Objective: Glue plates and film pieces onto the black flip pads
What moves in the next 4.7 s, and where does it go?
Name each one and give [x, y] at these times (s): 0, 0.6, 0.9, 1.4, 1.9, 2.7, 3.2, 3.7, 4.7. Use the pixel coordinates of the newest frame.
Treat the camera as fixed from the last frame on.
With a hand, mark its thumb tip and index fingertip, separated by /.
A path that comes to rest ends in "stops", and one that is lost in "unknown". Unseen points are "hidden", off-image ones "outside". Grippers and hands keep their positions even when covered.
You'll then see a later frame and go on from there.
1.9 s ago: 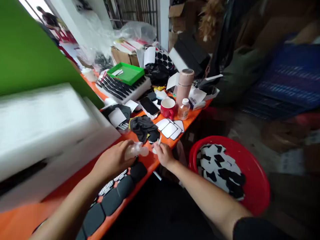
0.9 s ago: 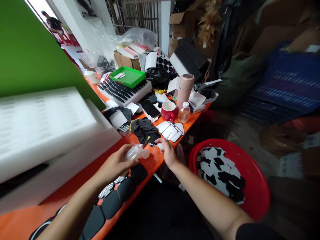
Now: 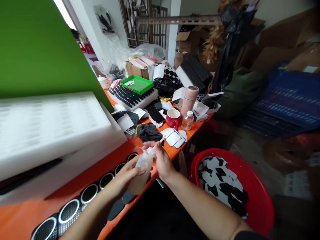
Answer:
large translucent glue bottle: [141, 173] [118, 224] outside [102, 225] outside [79, 223] [193, 148] [196, 119] hidden
long white nozzle cap: [151, 151] [129, 182] [116, 200] [108, 204] [93, 213] [69, 192] [207, 137] hidden hidden
small translucent glue bottle: [149, 157] [149, 157] [149, 157] [149, 157] [149, 157] [149, 157] [149, 157] [149, 157] [134, 180]
left hand: [146, 167]/[151, 160] [129, 216]/[136, 197] outside/[124, 209] [106, 232]/[112, 203] outside/[104, 209] [72, 212]/[93, 184] [112, 196]/[120, 177] [119, 192]/[120, 179] [129, 186]/[133, 183]
right hand: [159, 143]/[145, 145] [125, 178]/[125, 179] [111, 215]/[109, 199] [103, 219]/[103, 204] [86, 231]/[87, 211] [93, 216]/[100, 190] [187, 151]/[193, 139] [191, 123]/[193, 119] [140, 153]/[142, 151]

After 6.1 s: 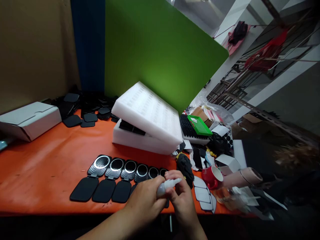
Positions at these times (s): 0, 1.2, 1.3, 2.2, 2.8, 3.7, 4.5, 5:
small translucent glue bottle: [162, 190] [164, 190] [164, 185] [161, 199] [164, 189] [160, 185] [162, 199] [158, 183]
small white nozzle cap: [173, 183] [175, 181] [173, 177] [173, 183] [173, 178] [168, 177] [165, 196] [158, 180]
left hand: [166, 195]/[169, 191] [170, 198]/[174, 194] [168, 190]/[172, 184] [169, 219]/[166, 216] [174, 201]/[177, 194] [172, 197]/[173, 186] [168, 216]/[173, 208] [167, 188]/[162, 188]
right hand: [170, 189]/[167, 179] [172, 189]/[168, 179] [173, 184]/[168, 173] [177, 190]/[165, 186] [177, 183]/[162, 178] [166, 185]/[158, 178] [174, 201]/[161, 190] [186, 165]/[185, 161]

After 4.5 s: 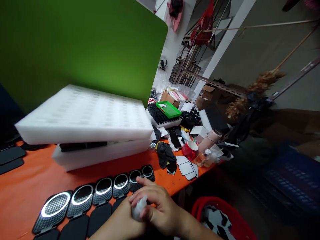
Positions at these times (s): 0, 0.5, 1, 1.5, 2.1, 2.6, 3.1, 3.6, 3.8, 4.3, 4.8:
small translucent glue bottle: [138, 209] [132, 193] [125, 193] [147, 187] [149, 205] [139, 197] [136, 205] [133, 194] [131, 195] hidden hidden
small white nozzle cap: [142, 202] [136, 185] [130, 182] [153, 176] hidden hidden hidden hidden hidden hidden hidden
white tissue: hidden hidden [171, 139] [164, 166] [155, 199] [146, 196] [148, 200] [147, 202] [144, 203] [149, 210] [149, 215]
left hand: [150, 219]/[155, 206] [145, 190]/[141, 192] [139, 190]/[136, 189] [157, 186]/[158, 185] [160, 209]/[162, 208] [147, 201]/[151, 195] [153, 210]/[154, 208] [129, 198]/[135, 190] [129, 197]/[134, 192] [131, 196]/[135, 192] [130, 210]/[136, 207]
right hand: [141, 214]/[129, 206] [162, 155]/[160, 151] [174, 139]/[173, 140] [173, 152]/[167, 149] [163, 186]/[162, 187] [151, 178]/[151, 176] [148, 179]/[151, 180] [145, 177]/[153, 182] [144, 179]/[151, 185] [145, 192]/[155, 195] [146, 195]/[154, 200]

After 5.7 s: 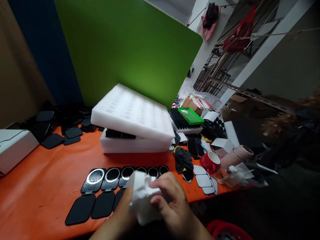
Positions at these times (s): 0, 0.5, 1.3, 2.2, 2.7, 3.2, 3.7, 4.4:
small translucent glue bottle: hidden hidden hidden [152, 202] [157, 205] [161, 194] [156, 195] [163, 194]
small white nozzle cap: hidden hidden hidden hidden hidden hidden [162, 185] [169, 187]
white tissue: [143, 197] [155, 196] [158, 183] [160, 178] [170, 188] [177, 184] [181, 168] [198, 173]
right hand: [158, 196]/[153, 185] [163, 185]/[162, 190] [171, 183]/[166, 174] [167, 179]/[161, 183] [163, 201]/[160, 213] [164, 189]/[159, 189] [187, 170]/[177, 174] [196, 174]/[193, 178]

